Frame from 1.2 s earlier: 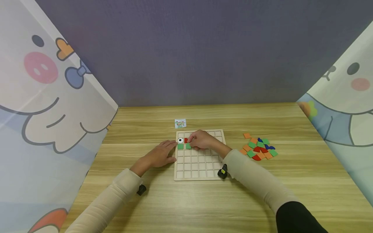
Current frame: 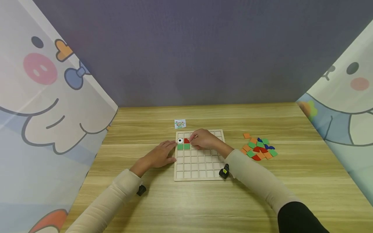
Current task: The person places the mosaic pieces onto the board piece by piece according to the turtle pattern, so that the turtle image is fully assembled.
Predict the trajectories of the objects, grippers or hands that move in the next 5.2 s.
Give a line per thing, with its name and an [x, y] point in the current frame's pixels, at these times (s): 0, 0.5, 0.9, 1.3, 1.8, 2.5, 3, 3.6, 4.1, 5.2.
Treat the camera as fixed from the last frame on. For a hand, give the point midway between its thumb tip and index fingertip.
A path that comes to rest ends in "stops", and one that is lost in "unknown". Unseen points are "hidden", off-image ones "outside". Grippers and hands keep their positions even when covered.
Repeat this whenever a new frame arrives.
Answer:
green square tile: [252, 145] [252, 145] [252, 145] [252, 145] [252, 145] [252, 145] [252, 145] [250, 145] [249, 143] [238, 135]
right hand: [189, 144] [201, 141] [214, 140] [226, 142] [239, 142] [252, 145] [255, 146] [254, 147] [253, 146] [240, 135]

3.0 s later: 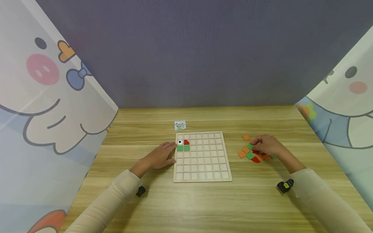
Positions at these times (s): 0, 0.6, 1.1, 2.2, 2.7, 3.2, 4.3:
green square tile: [251, 147] [249, 147] [248, 145] [237, 137] [227, 138] [209, 143] [188, 153]
right hand: [254, 148] [253, 149] [252, 148] [240, 136] [228, 137] [211, 142] [189, 154]

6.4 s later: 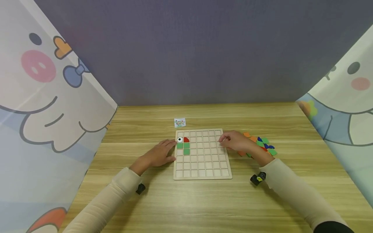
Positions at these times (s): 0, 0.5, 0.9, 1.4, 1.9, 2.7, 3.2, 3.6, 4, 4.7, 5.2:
red quarter-circle tile: [256, 157] [256, 157] [256, 157] [256, 157] [255, 157] [249, 155] [237, 153] [226, 152] [214, 153] [195, 156] [187, 159]
right hand: [221, 145] [238, 146] [250, 151] [257, 158] [259, 161] [252, 156] [240, 153] [229, 154] [215, 154] [195, 158] [187, 160]

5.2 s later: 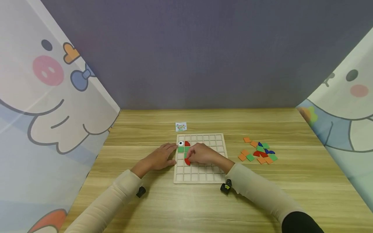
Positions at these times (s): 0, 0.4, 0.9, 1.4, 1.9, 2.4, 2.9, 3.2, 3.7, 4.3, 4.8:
right hand: [187, 162] [187, 163] [188, 164] [196, 156] [215, 147] [237, 143] [253, 144] [258, 151] [258, 155] [260, 156] [259, 151]

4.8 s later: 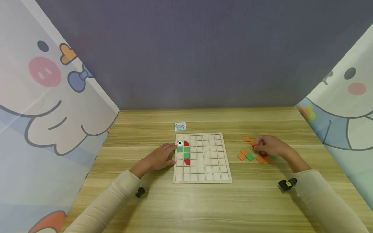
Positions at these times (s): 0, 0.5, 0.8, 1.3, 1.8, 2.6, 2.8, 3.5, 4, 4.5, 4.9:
red quarter-circle tile: [254, 146] [251, 144] [247, 142] [234, 141] [221, 142] [198, 147] [196, 148] stops
right hand: [259, 150] [255, 146] [249, 142] [237, 141] [222, 142] [199, 147] [197, 148] [194, 150] [196, 149] [207, 145] [220, 141]

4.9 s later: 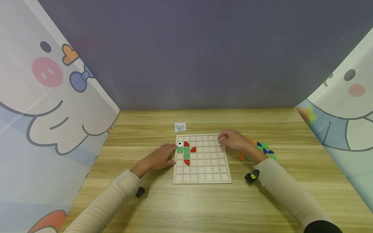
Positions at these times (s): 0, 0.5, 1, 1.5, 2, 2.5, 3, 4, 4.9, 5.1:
orange square tile: [246, 140] [246, 140] [246, 140] [246, 139] [247, 140] [240, 140] [230, 141] [209, 149] [194, 156] [193, 156]
right hand: [219, 142] [238, 138] [247, 139] [248, 140] [250, 141] [243, 139] [232, 140] [209, 148] [193, 155] [193, 156]

